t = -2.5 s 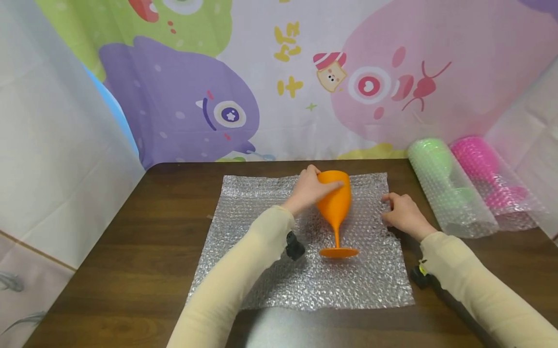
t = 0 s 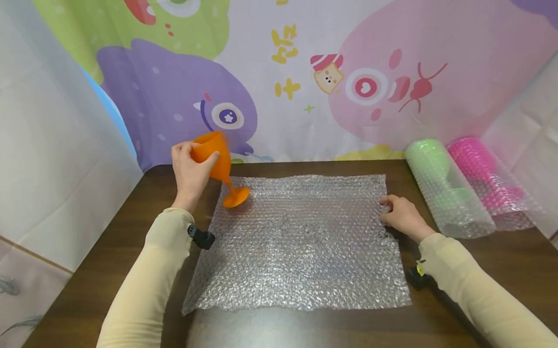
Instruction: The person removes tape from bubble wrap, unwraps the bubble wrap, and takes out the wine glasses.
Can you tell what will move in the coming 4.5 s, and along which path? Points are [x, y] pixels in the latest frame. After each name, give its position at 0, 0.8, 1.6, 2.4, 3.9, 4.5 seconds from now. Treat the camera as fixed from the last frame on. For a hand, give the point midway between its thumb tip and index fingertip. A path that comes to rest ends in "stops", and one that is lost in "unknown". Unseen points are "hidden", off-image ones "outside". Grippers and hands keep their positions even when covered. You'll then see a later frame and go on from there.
orange plastic wine glass: [219, 166] [187, 168] [172, 170] [162, 167] stops
left hand: [211, 153] [183, 157] [172, 159] [162, 160] [242, 166] [271, 180]
right hand: [374, 208] [374, 208] [373, 208] [373, 208] [397, 176] [415, 175]

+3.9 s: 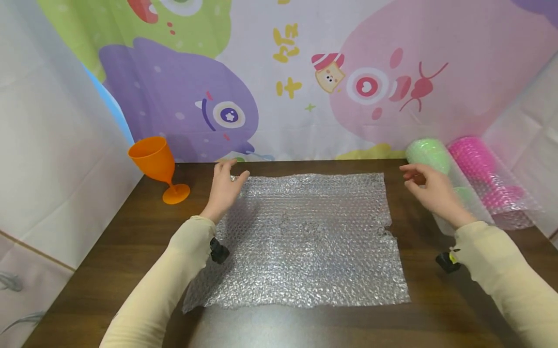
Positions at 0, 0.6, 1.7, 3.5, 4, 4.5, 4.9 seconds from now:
green plastic wine glass: [435, 168] [435, 168] [435, 168] hidden hidden hidden [388, 173]
clear bubble wrap sheet: [449, 189] [449, 189] [449, 189] hidden hidden hidden [394, 191]
left hand: [242, 165] [270, 179] [302, 194] [315, 193] [319, 190] [324, 182] [330, 182]
right hand: [395, 175] [414, 173] [435, 180] unknown

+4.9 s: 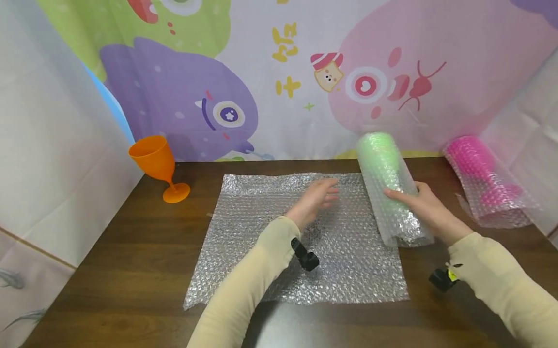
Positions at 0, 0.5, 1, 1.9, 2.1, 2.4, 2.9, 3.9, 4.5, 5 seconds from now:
green plastic wine glass: [387, 172] [364, 179] [347, 188] [323, 196] [320, 198] [316, 202] [312, 208] stops
clear bubble wrap sheet: [393, 190] [369, 199] [352, 208] [326, 218] [322, 221] [315, 226] [310, 233] stops
left hand: [330, 181] [333, 182] [325, 182] [303, 188] [299, 190] [297, 193] [293, 199] [305, 188] [305, 188] [300, 187]
right hand: [392, 184] [370, 193] [352, 202] [334, 209] [331, 211] [325, 216] [320, 221] [319, 216] [317, 201] [316, 202]

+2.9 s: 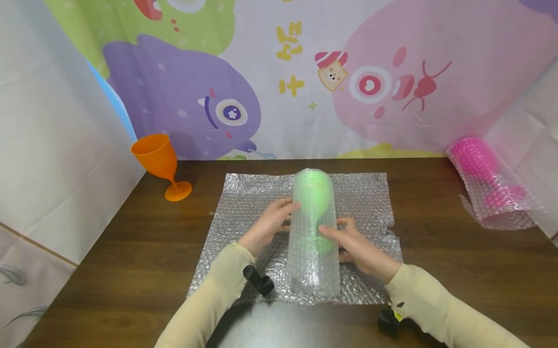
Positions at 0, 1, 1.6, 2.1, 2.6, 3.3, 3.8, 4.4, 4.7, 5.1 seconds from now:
left hand: [296, 199] [308, 188] [307, 187] [303, 187] [301, 187] [303, 192] [303, 190] [299, 188] [299, 181] [297, 170]
right hand: [323, 221] [322, 216] [319, 201] stops

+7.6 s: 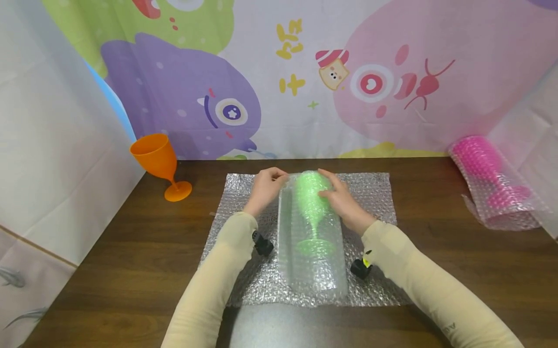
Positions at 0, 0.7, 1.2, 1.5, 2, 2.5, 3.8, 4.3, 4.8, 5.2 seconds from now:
left hand: [285, 176] [277, 180] [275, 181] [275, 178] [275, 175] [264, 175] [256, 185] [255, 186] stops
right hand: [315, 180] [315, 182] [319, 182] [315, 180] [319, 182] [318, 181] [323, 183] [329, 182] [333, 182] [334, 181]

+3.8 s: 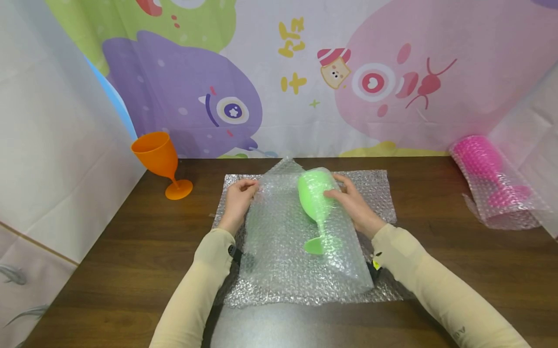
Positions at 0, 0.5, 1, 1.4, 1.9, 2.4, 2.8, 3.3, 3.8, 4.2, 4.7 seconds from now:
green plastic wine glass: [318, 206] [320, 206] [323, 205] [325, 206] [327, 206] [329, 206] [331, 206] [332, 205] stops
clear bubble wrap sheet: [303, 233] [305, 234] [307, 233] [308, 233] [311, 232] [313, 232] [316, 232] [317, 232] [319, 232] stops
right hand: [324, 182] [330, 181] [334, 181] [335, 180] [335, 183] [338, 187] [335, 183] [341, 183] [350, 179] [358, 176] [366, 179]

